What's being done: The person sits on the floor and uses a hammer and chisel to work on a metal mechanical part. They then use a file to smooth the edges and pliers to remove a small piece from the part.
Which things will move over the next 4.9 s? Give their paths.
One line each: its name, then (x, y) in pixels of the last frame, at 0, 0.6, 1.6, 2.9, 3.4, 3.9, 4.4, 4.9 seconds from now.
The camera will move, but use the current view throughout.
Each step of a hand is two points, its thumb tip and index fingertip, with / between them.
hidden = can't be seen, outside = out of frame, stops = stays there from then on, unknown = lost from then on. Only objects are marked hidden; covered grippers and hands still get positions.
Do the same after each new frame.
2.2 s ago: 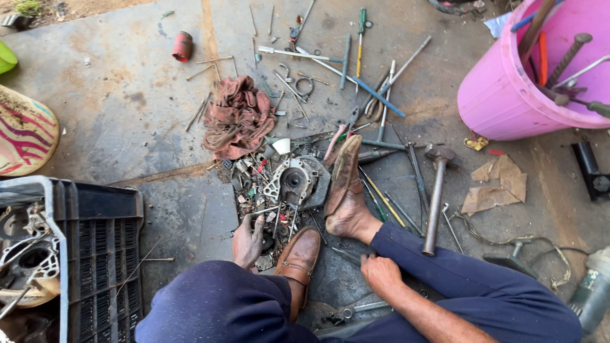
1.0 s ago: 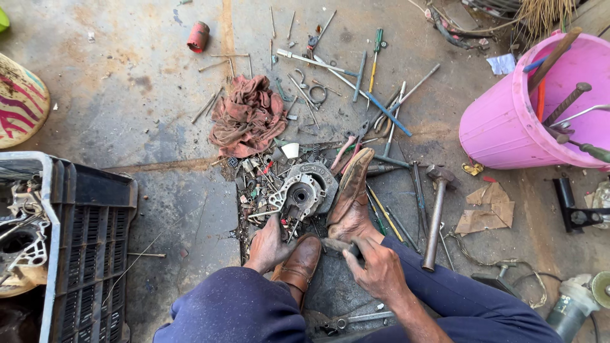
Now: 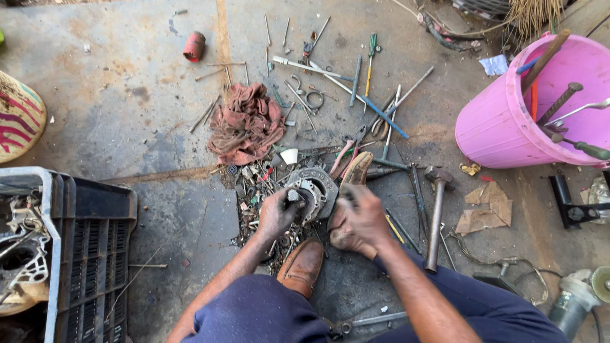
aluminium engine casing with long studs: (305, 197) (305, 197) (305, 197) (305, 197) (305, 197) (305, 197) (300, 209) (306, 204)
thick dark steel chisel: (294, 197) (244, 206) (251, 229) (253, 217) (255, 218) (246, 226) stops
thin grey steel punch rod: (404, 232) (404, 232) (404, 232) (404, 232) (404, 232) (401, 218) (398, 205) (352, 203)
left hand: (301, 204)/(298, 190) (251, 205)/(241, 209) (255, 223)/(240, 233) (252, 233)/(234, 236) (253, 232)/(234, 237) (258, 226)/(248, 230) (300, 247)/(283, 237) (311, 233)/(299, 206)
right hand: (339, 200)/(344, 185) (399, 229)/(404, 219) (408, 223)/(417, 216) (379, 319)/(381, 319) (367, 307)/(369, 309) (408, 232)/(407, 233) (399, 221)/(407, 210) (316, 214)/(318, 200)

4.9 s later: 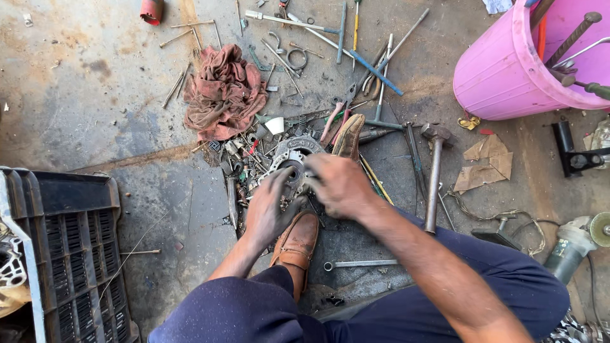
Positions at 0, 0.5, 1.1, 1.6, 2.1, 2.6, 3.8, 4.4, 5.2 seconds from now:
steel-handled hammer: (434, 171) (434, 171) (433, 173) (432, 170) (401, 193) (320, 178) (303, 183) (377, 237) (381, 247)
thin grey steel punch rod: (342, 166) (278, 168) (280, 167) (278, 165) (278, 167) hidden hidden (288, 206) (272, 199)
left hand: (300, 200)/(287, 173) (281, 165)/(284, 163) (282, 165)/(282, 162) (282, 166)/(282, 164) (285, 170)/(288, 168) (290, 169)/(292, 166) (287, 171)/(288, 161) (290, 215)/(276, 216) (278, 204)/(276, 202)
right hand: (305, 180)/(306, 165) (366, 171)/(371, 158) (417, 184)/(436, 176) (423, 180)/(423, 181) (390, 193)/(385, 186) (325, 204)/(317, 168) (312, 206)/(300, 173) (370, 238)/(373, 210) (370, 246)/(374, 220)

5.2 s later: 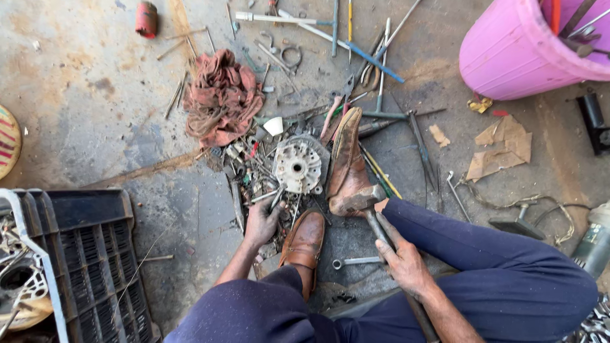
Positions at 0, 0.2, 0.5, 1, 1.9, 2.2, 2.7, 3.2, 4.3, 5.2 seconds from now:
steel-handled hammer: (386, 243) (386, 245) (381, 246) (380, 248) (330, 185) (305, 172) (289, 156) (294, 159) (437, 194) (429, 194)
thin grey steel punch rod: (276, 198) (264, 185) (271, 151) (272, 147) hidden hidden hidden hidden (345, 245) (342, 245)
left hand: (282, 203)/(281, 201) (270, 191)/(271, 195) (279, 161)/(284, 152) (285, 154)/(287, 150) (291, 167)/(299, 158) (290, 168)/(295, 157) (289, 162)/(291, 153) (292, 164)/(293, 161) (327, 248)/(337, 230) (299, 220)/(290, 184)
right hand: (377, 242)/(381, 215) (375, 244)/(378, 217) (372, 246)/(373, 219) (371, 248)/(374, 223) (339, 215)/(334, 175) (321, 197)/(304, 161) (308, 192)/(288, 157) (311, 185)/(293, 152) (430, 177)/(427, 180) (425, 178)/(428, 177)

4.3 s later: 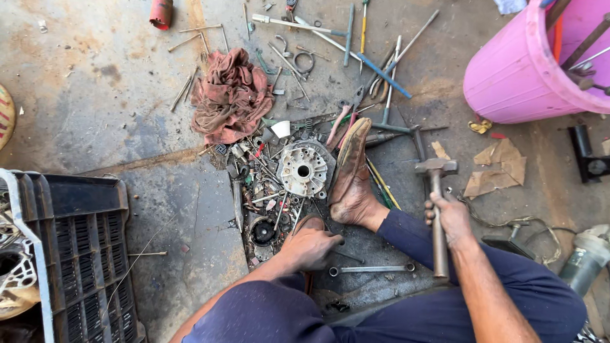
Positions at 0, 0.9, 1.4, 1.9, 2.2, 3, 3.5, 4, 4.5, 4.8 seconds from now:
aluminium engine casing with long studs: (302, 171) (316, 170) (305, 176) (277, 178) (273, 179) (281, 182) (294, 184) (298, 187) (318, 210) (312, 200)
steel-handled hammer: (437, 210) (429, 209) (423, 208) (427, 206) (423, 203) (422, 202) (424, 200) stops
left hand: (328, 256)/(338, 239) (303, 227)/(296, 190) (303, 240)/(316, 227) (291, 239)/(308, 234) (290, 239)/(309, 232) (301, 239)/(310, 225) (301, 237)/(301, 201) (301, 240)/(302, 205) (318, 245)/(319, 214) (319, 248)/(329, 232)

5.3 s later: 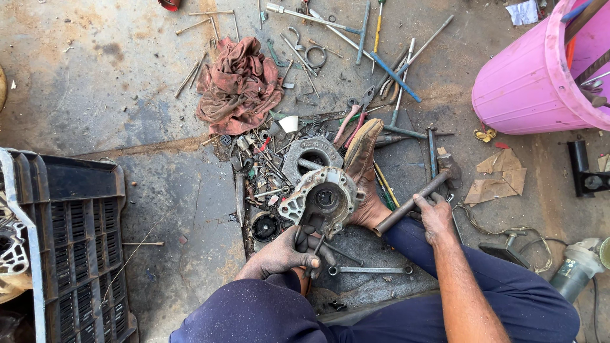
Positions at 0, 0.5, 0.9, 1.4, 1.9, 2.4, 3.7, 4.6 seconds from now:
aluminium engine casing with long studs: (322, 199) (322, 198) (324, 199) (331, 200) (333, 204) (325, 193) (307, 164) (305, 164)
left hand: (320, 263)/(327, 239) (321, 262)/(324, 245) (322, 241)/(321, 228) (318, 235)/(304, 207) (320, 236)/(298, 210) (310, 229)/(296, 210) (296, 201)/(279, 171) (274, 223)/(271, 215)
right hand: (417, 196)/(428, 192) (417, 196)/(430, 193) (416, 196)/(428, 192) (416, 197)/(429, 193) (418, 197)/(431, 193) (419, 198)/(430, 193) (417, 198)/(425, 193) (387, 231)/(388, 230)

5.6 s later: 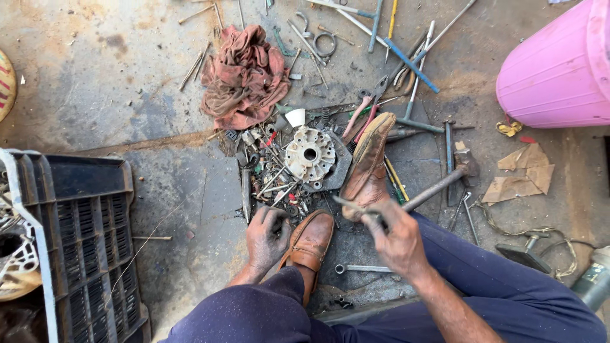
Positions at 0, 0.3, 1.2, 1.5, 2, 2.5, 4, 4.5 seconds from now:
steel-handled hammer: (437, 188) (437, 188) (437, 188) (437, 188) (437, 188) (437, 188) (446, 191) (431, 215)
thin grey steel punch rod: (355, 207) (437, 147) hidden hidden hidden hidden hidden hidden
left hand: (285, 220)/(284, 214) (283, 212)/(281, 207) (284, 217)/(282, 211) (283, 215)/(281, 209) (295, 209)/(295, 203) (344, 165)/(350, 147) (337, 149)/(342, 143) (321, 134)/(327, 132)
right hand: (368, 217)/(370, 215) (454, 168)/(459, 169) (414, 183)/(419, 167) (461, 206)/(471, 208) (466, 218)/(480, 221) (357, 168)/(354, 146) (444, 174)/(442, 179) (421, 204)/(421, 203)

